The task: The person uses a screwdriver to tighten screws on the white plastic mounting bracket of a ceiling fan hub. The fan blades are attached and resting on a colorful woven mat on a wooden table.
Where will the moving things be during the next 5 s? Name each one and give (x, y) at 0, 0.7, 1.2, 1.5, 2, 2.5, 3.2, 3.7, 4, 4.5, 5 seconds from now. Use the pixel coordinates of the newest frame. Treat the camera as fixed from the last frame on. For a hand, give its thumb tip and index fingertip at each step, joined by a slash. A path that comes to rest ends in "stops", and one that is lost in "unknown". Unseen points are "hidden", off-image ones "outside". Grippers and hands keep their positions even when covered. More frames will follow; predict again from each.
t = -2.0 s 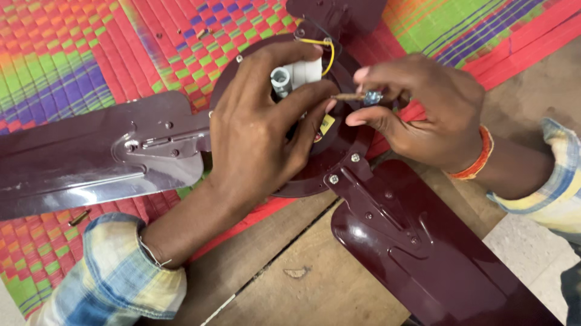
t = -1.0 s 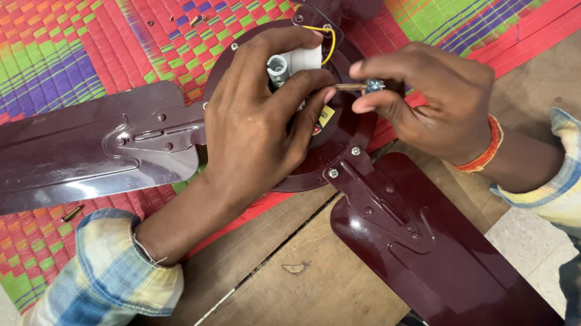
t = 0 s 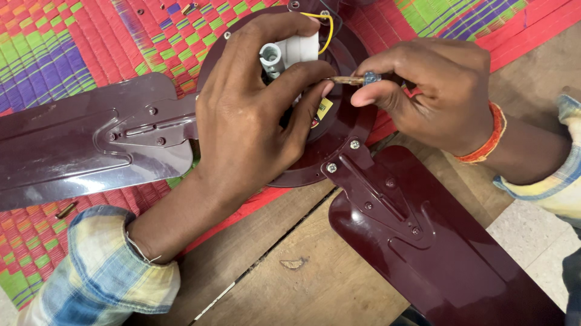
small screwdriver: (363, 80) (365, 74) (366, 72) (366, 76) (365, 76) (364, 77) (364, 74) (363, 74) (363, 75) (356, 69) (353, 75)
left hand: (322, 85)/(321, 79) (321, 83)/(319, 74) (320, 81)/(320, 71) (321, 83)/(322, 73) (321, 83)/(320, 74) (322, 84)/(318, 75) (319, 89)/(317, 74) (320, 88)/(316, 75) (320, 88)/(315, 75) (311, 94)/(308, 50) (266, 100)/(286, 45)
right hand: (356, 102)/(371, 75) (352, 90)/(376, 62) (357, 89)/(370, 57) (353, 91)/(369, 67) (358, 90)/(373, 66) (363, 85)/(369, 67) (357, 94)/(376, 61) (355, 92)/(370, 64) (359, 90)/(374, 68) (364, 80)/(373, 64) (360, 88)/(368, 69)

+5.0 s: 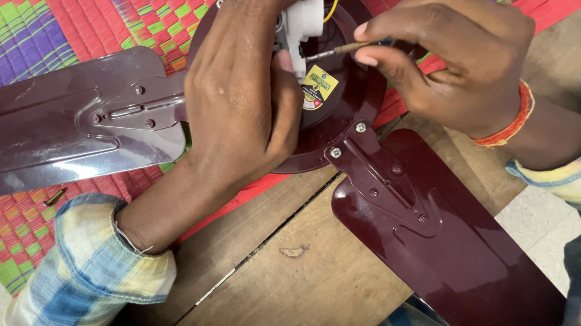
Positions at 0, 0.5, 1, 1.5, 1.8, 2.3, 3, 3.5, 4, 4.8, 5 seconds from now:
small screwdriver: (361, 45) (357, 50) (358, 38) (379, 14) outside outside outside outside outside outside outside
white plastic bracket with capacitor: (298, 27) (298, 24) (296, 21) (296, 17) (298, 13) (296, 12) (313, 17) outside stops
left hand: (260, 76)/(281, 6) (259, 79)/(280, 8) (256, 77)/(277, 12) (256, 72)/(277, 0) (259, 67)/outside (276, 71)/outside (291, 73)/outside (291, 79)/outside (288, 73)/outside (300, 77)/outside (294, 76)/outside
right hand: (369, 60)/(380, 37) (368, 59)/(374, 38) (373, 47)/(382, 29) (399, 23)/(385, 10) (425, 6)/(407, 12) outside outside outside outside outside outside

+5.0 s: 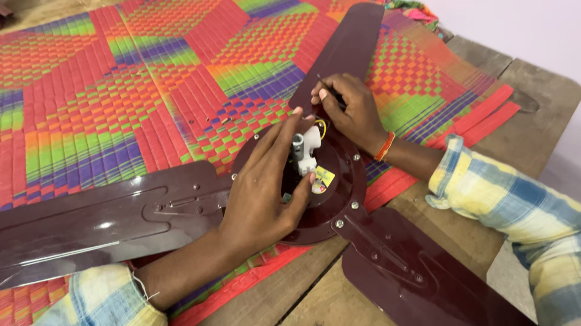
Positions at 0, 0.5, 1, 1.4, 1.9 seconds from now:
left hand: (308, 176)/(294, 108) (307, 176)/(295, 108) (193, 106)/(198, 85) (199, 137)/(191, 105) (201, 135)/(205, 107)

